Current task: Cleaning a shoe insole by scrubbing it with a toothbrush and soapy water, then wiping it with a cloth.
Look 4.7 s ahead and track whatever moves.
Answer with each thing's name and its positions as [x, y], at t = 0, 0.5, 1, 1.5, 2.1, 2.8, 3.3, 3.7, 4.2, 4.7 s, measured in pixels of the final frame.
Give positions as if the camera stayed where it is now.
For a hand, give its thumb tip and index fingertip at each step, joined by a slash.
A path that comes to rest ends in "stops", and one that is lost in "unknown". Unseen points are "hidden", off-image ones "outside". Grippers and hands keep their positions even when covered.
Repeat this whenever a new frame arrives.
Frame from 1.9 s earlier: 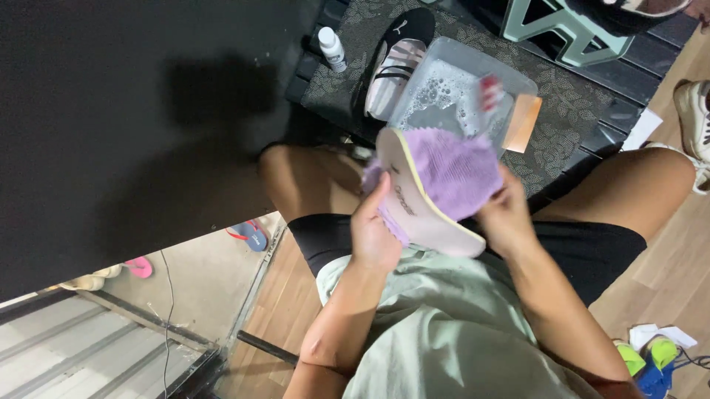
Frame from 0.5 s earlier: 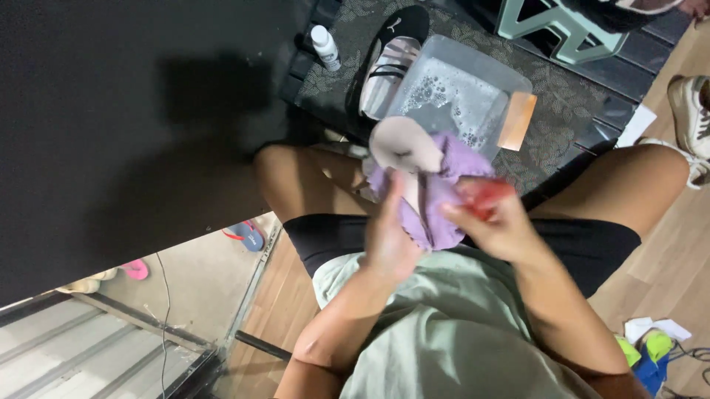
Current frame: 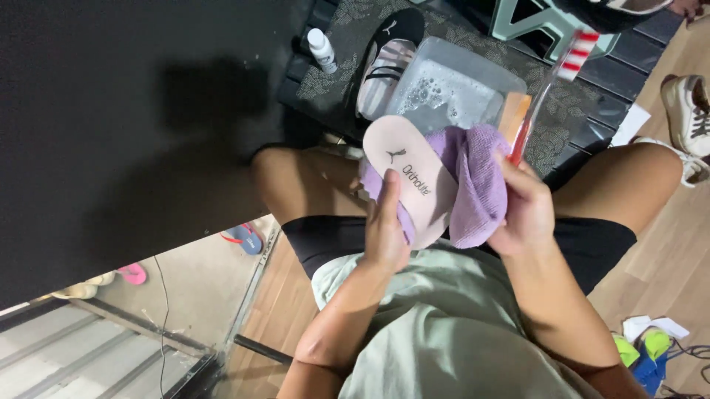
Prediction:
pale pink shoe insole: [415, 183] [427, 186] [412, 203] [384, 192] [364, 181] [387, 187] [409, 183] [428, 164] [452, 153] [530, 152]
purple cloth: [466, 183] [454, 200] [448, 180] [390, 164] [368, 157] [380, 184] [401, 180] [385, 178] [364, 191] [317, 168]
red and clear toothbrush: [540, 105] [521, 124] [500, 159] [446, 132] [464, 126] [476, 159] [510, 152] [552, 162] [692, 103] outside
left hand: [395, 167]/[400, 160] [432, 190]/[440, 181] [388, 190]/[400, 177] [330, 174]/[359, 160] [318, 182]/[346, 156] [352, 195]/[371, 164] [388, 198]/[389, 164] [379, 189]/[375, 162] [321, 200]/[341, 155] [295, 213]/[311, 165]
right hand: [497, 155]/[486, 156] [463, 166]/[462, 173] [488, 190]/[487, 204] [464, 152]/[457, 133] [488, 154]/[480, 136] [485, 180]/[492, 179] [501, 158]/[490, 188] [497, 186]/[502, 196] [577, 151]/[587, 148] [655, 148]/[679, 117]

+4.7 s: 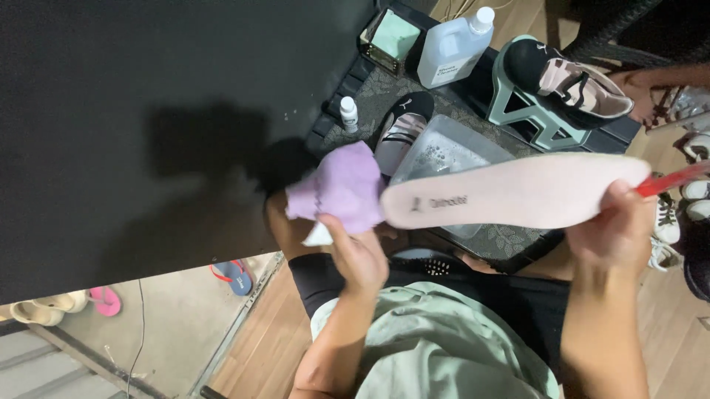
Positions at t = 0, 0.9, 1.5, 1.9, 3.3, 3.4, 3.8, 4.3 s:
pale pink shoe insole: [516, 194] [446, 238] [434, 245] [436, 233] [449, 257] [449, 256] [451, 257] [457, 260]
purple cloth: [342, 188] [400, 233] [394, 229] [394, 214] [420, 213] [421, 214] [424, 216] [426, 217]
red and clear toothbrush: [686, 176] [466, 158] [504, 178] [488, 187] [480, 229] [489, 214] [480, 223] [487, 213]
left hand: [319, 223]/[335, 188] [435, 242]/[428, 224] [421, 240]/[420, 220] [436, 225]/[428, 216] [437, 252]/[447, 232] [438, 250]/[448, 234] [440, 253]/[453, 231] [445, 257]/[454, 242]
right hand: [612, 192]/[626, 172] [441, 198]/[442, 191] [519, 195]/[501, 212] [503, 214]/[494, 205] [506, 228]/[509, 219] [515, 209]/[520, 210] [506, 217]/[502, 214] [514, 205]/[513, 195]

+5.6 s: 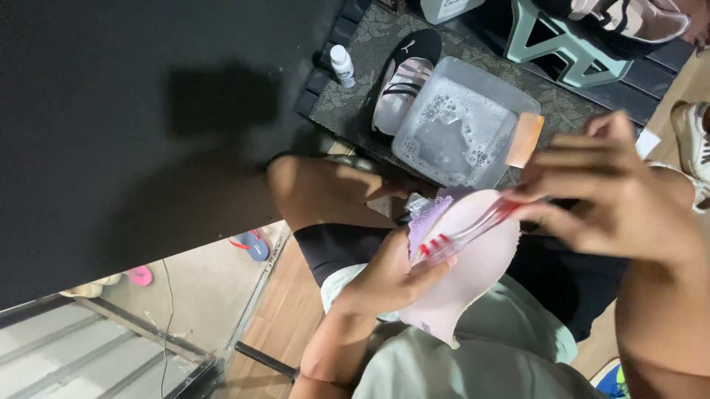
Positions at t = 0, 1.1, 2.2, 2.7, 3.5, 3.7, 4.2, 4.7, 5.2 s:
pale pink shoe insole: [461, 267] [465, 264] [467, 273] [464, 260] [460, 224] [466, 217] [452, 211] [465, 226] [458, 214]
purple cloth: [428, 218] [429, 214] [432, 220] [413, 210] [450, 241] [457, 234] [445, 225] [467, 222] [456, 233]
red and clear toothbrush: [481, 225] [478, 228] [477, 232] [439, 167] [474, 185] [521, 165] [537, 182] [546, 164] [539, 175]
left hand: [447, 265]/[464, 229] [450, 263]/[458, 207] [454, 267]/[468, 237] [458, 261]/[456, 210] [457, 250]/[468, 229] [450, 232]/[453, 225] [434, 211]/[430, 192] [437, 221]/[435, 178] [440, 209]/[445, 196]
right hand: [511, 216]/[523, 211] [510, 219]/[513, 208] [510, 230]/[515, 211] [541, 172]/[524, 146] [465, 228]/[466, 205] [476, 214]/[486, 183] [490, 238]/[499, 187] [490, 206]/[499, 203] [491, 208]/[502, 184]

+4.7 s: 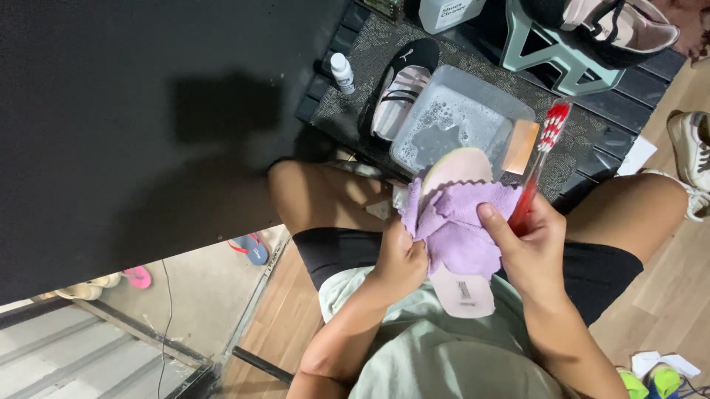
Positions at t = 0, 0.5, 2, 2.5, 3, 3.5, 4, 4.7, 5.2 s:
pale pink shoe insole: [458, 231] [451, 219] [450, 217] [434, 250] [438, 245] [423, 218] [363, 255] [401, 262] [388, 245]
purple cloth: [460, 227] [450, 237] [525, 195] [439, 215] [446, 201] [481, 206] [401, 224] [436, 241] [419, 224]
red and clear toothbrush: [536, 170] [529, 180] [649, 168] [473, 184] [459, 208] [566, 163] [467, 148] [450, 158] [465, 160]
left hand: [431, 226]/[428, 184] [433, 214]/[438, 202] [439, 229]/[434, 185] [435, 209]/[427, 180] [424, 171]/[427, 188] [417, 222]/[420, 201] [358, 227]/[350, 205] [385, 234]/[385, 227] [382, 227]/[372, 225]
right hand: [483, 211]/[492, 209] [484, 213]/[494, 190] [557, 199]/[566, 180] [475, 222]/[451, 196] [443, 217]/[459, 221] [527, 207]/[532, 196] [488, 173]/[481, 156] [463, 173]/[461, 166] [480, 177]/[469, 166]

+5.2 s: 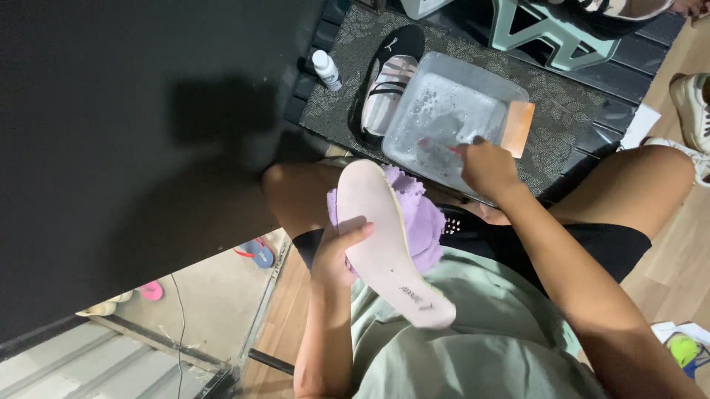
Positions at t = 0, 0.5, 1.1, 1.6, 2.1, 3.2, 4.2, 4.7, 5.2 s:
pale pink shoe insole: [380, 246] [374, 222] [400, 212] [408, 209] [422, 203] [441, 224] [425, 220] [428, 225] [434, 230]
purple cloth: [410, 222] [398, 196] [413, 183] [428, 181] [414, 223] [394, 207] [401, 190] [407, 191] [419, 193]
red and clear toothbrush: [455, 150] [482, 160] [479, 163] [483, 165] [463, 174] [465, 194] [440, 203] [442, 206] [445, 213]
left hand: [373, 229]/[363, 227] [374, 214]/[363, 192] [404, 215]/[386, 189] [393, 187]/[393, 182] [379, 176]/[397, 171] [415, 210]/[402, 189] [406, 207]/[393, 194] [399, 220]/[399, 202] [407, 227]/[404, 208]
right hand: [472, 166]/[460, 155] [501, 179]/[501, 168] [495, 183]/[495, 173] [492, 185]/[494, 176] [440, 213]/[452, 205] [470, 229]/[476, 233] [445, 209]/[465, 202] [456, 215]/[467, 204] [461, 220]/[477, 209]

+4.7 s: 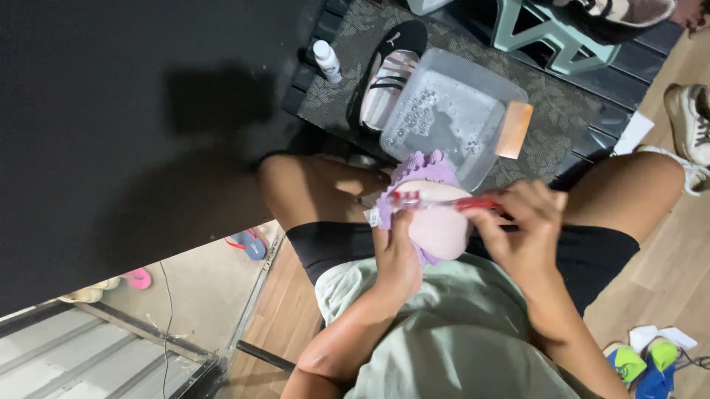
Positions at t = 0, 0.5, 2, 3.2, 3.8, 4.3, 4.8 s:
purple cloth: [415, 186] [427, 189] [418, 189] [412, 190] [428, 194] [421, 191] [418, 189]
red and clear toothbrush: [450, 203] [453, 210] [468, 201] [474, 202] [468, 204] [471, 204] [461, 207]
left hand: [406, 216]/[407, 197] [413, 223]/[411, 203] [409, 220]/[404, 201] [399, 221]/[395, 204] [416, 228]/[415, 209] [404, 223]/[405, 201] [405, 223]/[413, 202]
right hand: [464, 212]/[476, 202] [469, 218]/[486, 208] [485, 207]/[499, 197] [490, 208]/[516, 189] [483, 209]/[508, 193] [486, 209]/[508, 196] [480, 215]/[490, 205]

